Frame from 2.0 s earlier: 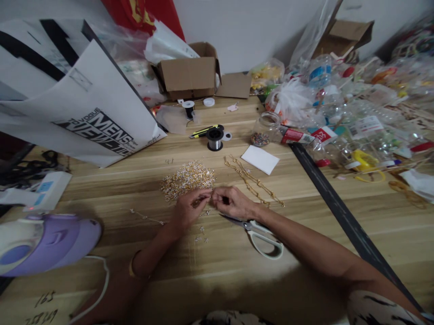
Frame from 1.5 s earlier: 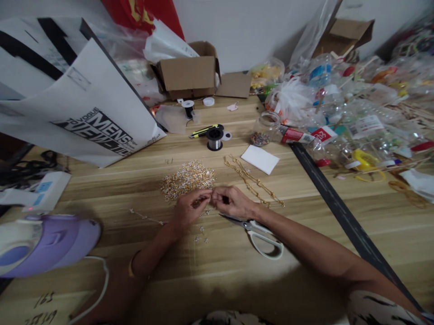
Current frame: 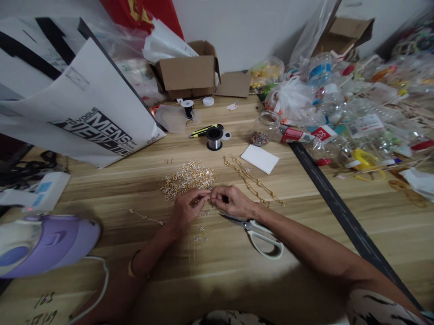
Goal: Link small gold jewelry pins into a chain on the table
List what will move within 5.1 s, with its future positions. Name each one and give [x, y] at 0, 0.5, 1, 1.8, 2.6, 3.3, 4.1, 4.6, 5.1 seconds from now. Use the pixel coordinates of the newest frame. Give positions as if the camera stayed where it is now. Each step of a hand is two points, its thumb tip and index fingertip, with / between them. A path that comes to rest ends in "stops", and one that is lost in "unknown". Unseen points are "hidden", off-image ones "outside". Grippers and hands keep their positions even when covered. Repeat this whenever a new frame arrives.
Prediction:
left hand: [207, 198]/[210, 194] [207, 197]/[210, 194] [208, 197]/[210, 193] [214, 206]/[211, 198] [212, 204]/[212, 204] [208, 200]/[207, 200] [205, 194]/[204, 194] [206, 195]/[205, 197] [208, 199]/[206, 199]

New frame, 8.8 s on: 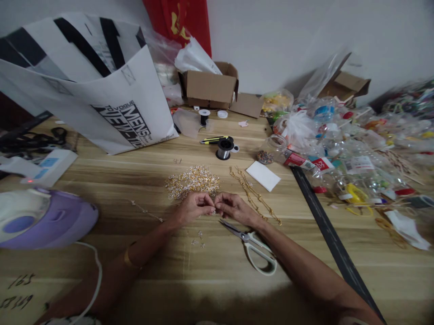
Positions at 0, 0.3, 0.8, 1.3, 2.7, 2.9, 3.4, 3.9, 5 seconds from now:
left hand: [217, 211]/[212, 208] [216, 209]/[212, 207] [218, 206]/[212, 206] [217, 207]/[212, 206] [216, 204]/[213, 205] stops

